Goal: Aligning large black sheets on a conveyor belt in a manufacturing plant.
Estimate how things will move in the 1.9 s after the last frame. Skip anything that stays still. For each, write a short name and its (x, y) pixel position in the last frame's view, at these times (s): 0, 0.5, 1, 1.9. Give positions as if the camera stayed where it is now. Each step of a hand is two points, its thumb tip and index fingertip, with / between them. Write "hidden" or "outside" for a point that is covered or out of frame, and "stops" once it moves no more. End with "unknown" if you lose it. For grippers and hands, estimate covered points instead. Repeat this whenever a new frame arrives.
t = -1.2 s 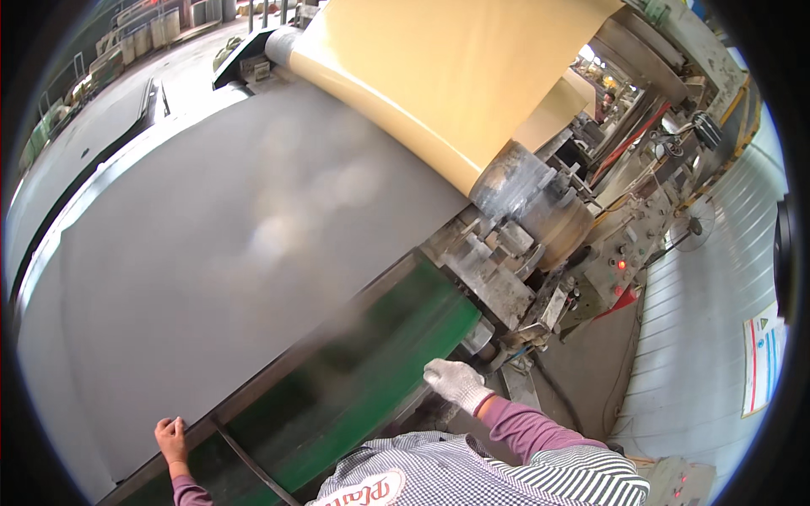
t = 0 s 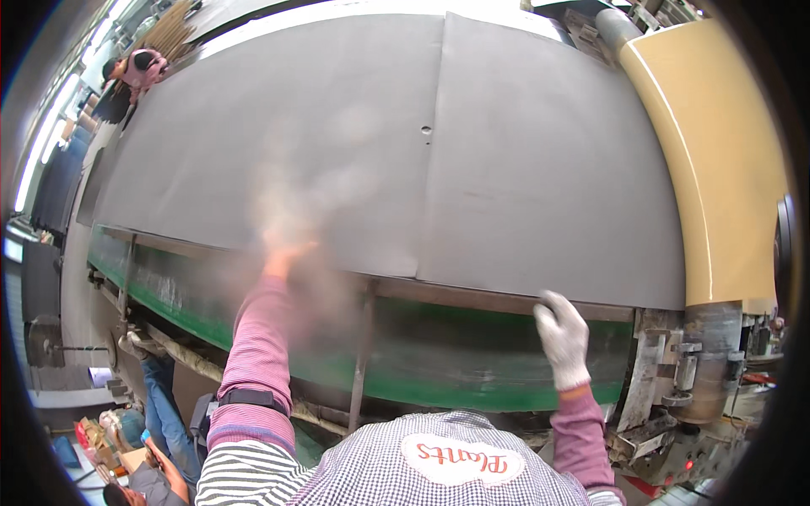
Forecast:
large black sheet: (272, 152) (315, 149) (431, 141) (535, 172)
left hand: (314, 248)/(285, 220) (334, 240)/(318, 227) (334, 266)/(323, 256) (419, 249)/(412, 239)
right hand: (545, 309)/(548, 295) (514, 272)/(523, 247) (581, 271)/(586, 261) (600, 332)/(609, 320)

